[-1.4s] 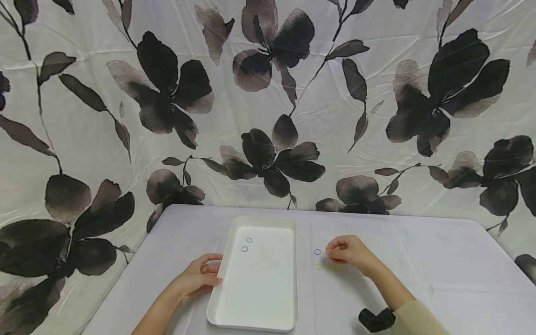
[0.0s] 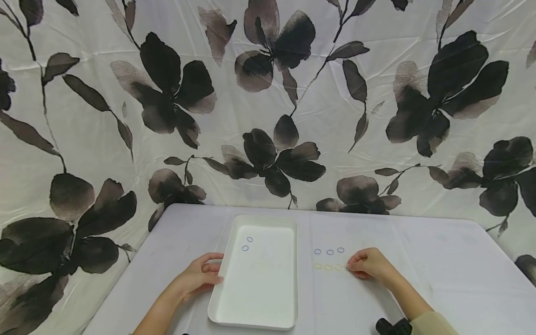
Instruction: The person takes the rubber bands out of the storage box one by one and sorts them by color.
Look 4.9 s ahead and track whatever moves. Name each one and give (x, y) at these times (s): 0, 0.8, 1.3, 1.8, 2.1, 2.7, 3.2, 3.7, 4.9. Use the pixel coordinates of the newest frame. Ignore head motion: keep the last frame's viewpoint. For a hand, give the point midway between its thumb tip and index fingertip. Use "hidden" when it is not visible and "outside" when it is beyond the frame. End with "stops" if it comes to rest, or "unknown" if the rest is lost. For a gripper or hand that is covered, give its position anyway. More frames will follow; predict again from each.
right hand: (339, 265) (331, 249) (316, 240) (295, 235) (282, 235) (264, 239) (254, 242) (245, 246) (241, 248)

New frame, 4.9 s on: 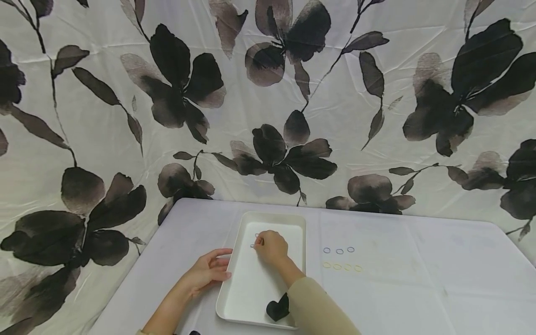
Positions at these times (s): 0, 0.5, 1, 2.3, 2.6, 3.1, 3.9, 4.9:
blue rubber band: (253, 246) (258, 243) (263, 238) (288, 233) (298, 235) (311, 235) (340, 241) (360, 250)
right hand: (249, 245) (253, 244) (257, 240) (281, 232) (290, 232) (304, 233) (331, 237) (350, 247)

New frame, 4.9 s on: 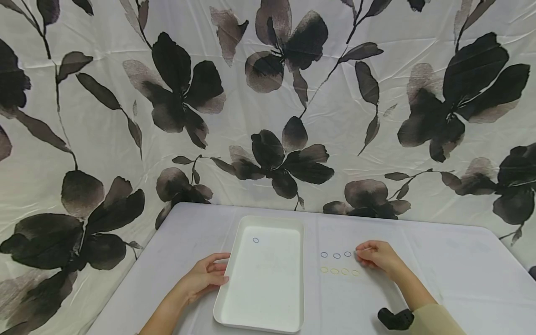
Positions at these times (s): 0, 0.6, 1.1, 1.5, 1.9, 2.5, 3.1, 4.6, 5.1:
right hand: (347, 250) (347, 253) (349, 252) (349, 245) (340, 235) (315, 225) (285, 229) (250, 241) (249, 241)

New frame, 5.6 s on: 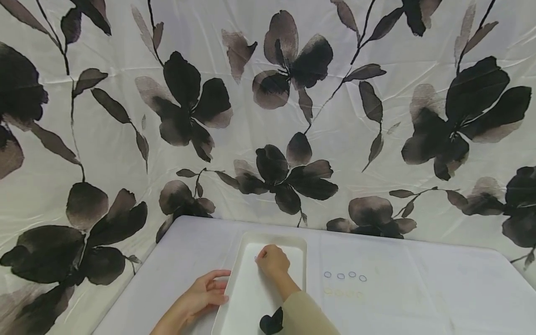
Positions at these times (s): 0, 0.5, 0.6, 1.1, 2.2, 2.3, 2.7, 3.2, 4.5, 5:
blue rubber band: (257, 258) (257, 257) (258, 257) (261, 253) (285, 252) (287, 252) (298, 252) (311, 251) (349, 263) (360, 272)
right hand: (251, 259) (254, 259) (254, 259) (254, 253) (277, 250) (279, 251) (290, 250) (303, 250) (340, 262) (353, 270)

